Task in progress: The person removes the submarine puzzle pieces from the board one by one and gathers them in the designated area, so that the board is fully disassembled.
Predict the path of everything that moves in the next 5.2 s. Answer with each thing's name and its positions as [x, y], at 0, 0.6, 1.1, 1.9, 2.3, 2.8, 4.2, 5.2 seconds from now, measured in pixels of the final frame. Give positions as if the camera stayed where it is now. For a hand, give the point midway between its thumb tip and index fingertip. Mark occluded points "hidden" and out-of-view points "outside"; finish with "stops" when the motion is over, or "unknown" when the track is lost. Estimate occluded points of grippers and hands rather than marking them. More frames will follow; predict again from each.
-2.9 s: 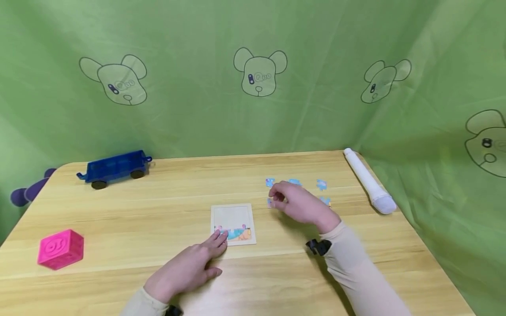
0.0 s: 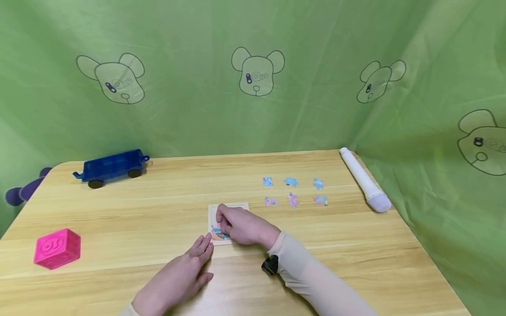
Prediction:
orange and blue corner puzzle piece: [219, 233] [223, 232] [248, 221] [275, 224] stops
right hand: [234, 222] [236, 220] [262, 212] [290, 215] [289, 214] [272, 215] [242, 231] [242, 229]

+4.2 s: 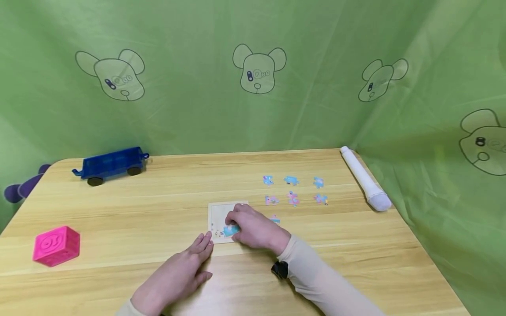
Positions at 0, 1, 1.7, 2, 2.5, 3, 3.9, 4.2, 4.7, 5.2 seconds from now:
turquoise edge puzzle piece: [230, 231] [230, 230] [230, 228] [245, 222] [288, 217] [299, 219] stops
right hand: [242, 230] [243, 228] [245, 221] [262, 215] [300, 210] [313, 213] [299, 210] [280, 219] [256, 229] [251, 231]

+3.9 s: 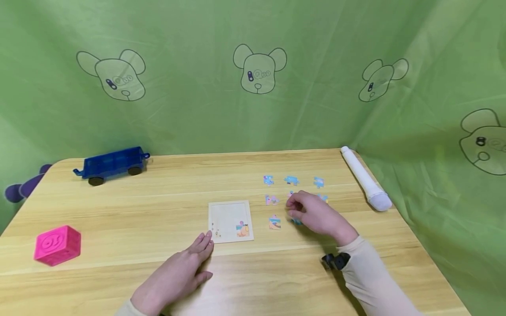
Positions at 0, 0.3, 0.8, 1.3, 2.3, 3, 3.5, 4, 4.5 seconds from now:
mostly orange corner puzzle piece: [243, 230] [243, 230] [243, 230] [243, 230] [242, 230] [254, 224] [305, 214] [327, 221] [327, 221]
right hand: [300, 210] [280, 219] [256, 228] [251, 231] [252, 229] [264, 219] [316, 208] [336, 213] [336, 212]

